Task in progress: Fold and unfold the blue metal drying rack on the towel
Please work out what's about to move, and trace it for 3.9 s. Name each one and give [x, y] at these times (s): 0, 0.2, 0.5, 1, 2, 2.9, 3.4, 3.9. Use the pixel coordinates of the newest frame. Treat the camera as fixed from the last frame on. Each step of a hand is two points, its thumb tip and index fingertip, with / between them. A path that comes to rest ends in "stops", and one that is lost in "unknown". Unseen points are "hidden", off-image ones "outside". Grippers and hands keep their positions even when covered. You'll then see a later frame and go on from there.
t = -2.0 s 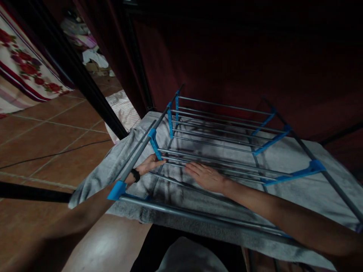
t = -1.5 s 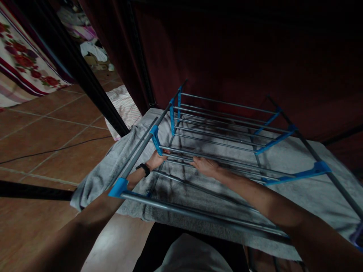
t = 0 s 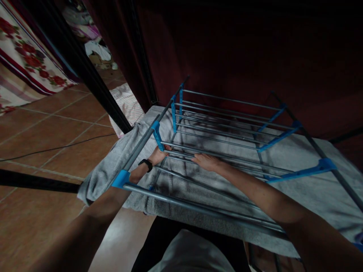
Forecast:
metal rack with blue connectors: [221, 157] [221, 158] [221, 157] [221, 156] [222, 157] [212, 153] [216, 157] [219, 157]
right hand: [193, 160]/[196, 162] [192, 160]/[196, 163] [192, 160]/[196, 163] [192, 160]/[196, 163] [195, 160]/[197, 160] [225, 171]/[221, 164] [228, 174]/[223, 170] [175, 159]/[173, 158]

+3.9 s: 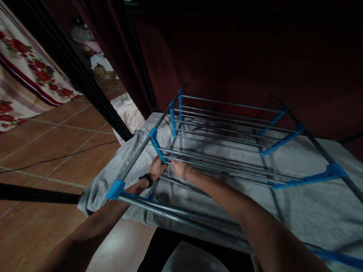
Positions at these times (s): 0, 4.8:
metal rack with blue connectors: [220, 162] [208, 156]
right hand: [175, 166]/[173, 165] [195, 169]/[195, 168]

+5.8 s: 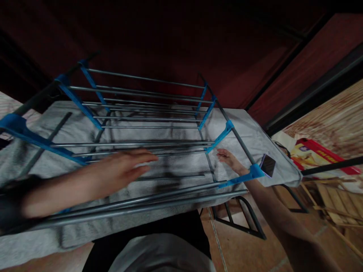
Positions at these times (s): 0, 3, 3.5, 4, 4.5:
left hand: [145, 166]/[155, 160] [161, 143]/[163, 136] [173, 142]/[176, 140] stops
right hand: [218, 156]/[217, 152] [260, 136]/[257, 132] [230, 126]/[227, 131] [215, 143]/[214, 143] [214, 141]/[214, 142]

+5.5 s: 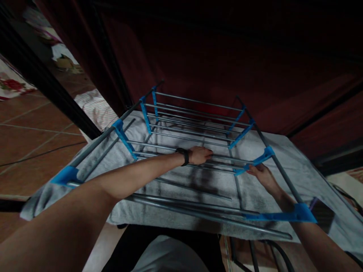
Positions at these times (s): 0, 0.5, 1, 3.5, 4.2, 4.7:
left hand: [210, 157]/[211, 158] [210, 156]/[211, 158] [210, 156]/[210, 159] [100, 117]/[103, 115] [137, 155]/[137, 151] [138, 153]/[137, 153]

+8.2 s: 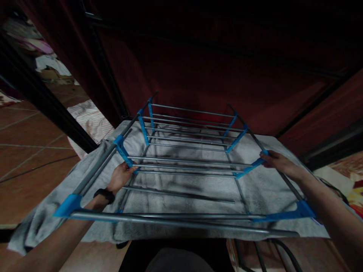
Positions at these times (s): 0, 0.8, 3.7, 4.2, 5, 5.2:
gray metal rod: [180, 194] [180, 194] [174, 160] [172, 159] [197, 152] [199, 152]

